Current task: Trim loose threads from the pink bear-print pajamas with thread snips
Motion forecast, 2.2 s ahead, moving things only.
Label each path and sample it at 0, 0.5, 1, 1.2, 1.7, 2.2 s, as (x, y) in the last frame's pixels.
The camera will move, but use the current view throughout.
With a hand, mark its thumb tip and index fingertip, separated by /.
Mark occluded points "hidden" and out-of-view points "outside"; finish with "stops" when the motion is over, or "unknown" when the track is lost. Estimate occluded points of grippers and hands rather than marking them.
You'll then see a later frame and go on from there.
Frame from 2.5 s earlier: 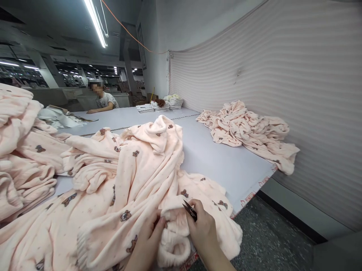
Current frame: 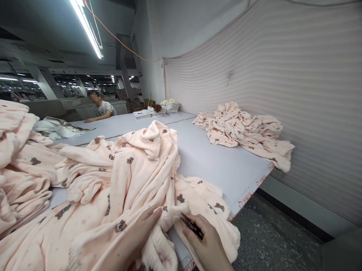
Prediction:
black thread snips: (192, 226) (212, 260) (229, 235) (230, 237) (224, 238) (210, 238)
right hand: (182, 233)/(181, 226) outside/(206, 247) (219, 237)/(213, 237) (220, 239)/(218, 244) (226, 241)/(219, 231) (213, 243)/(207, 235)

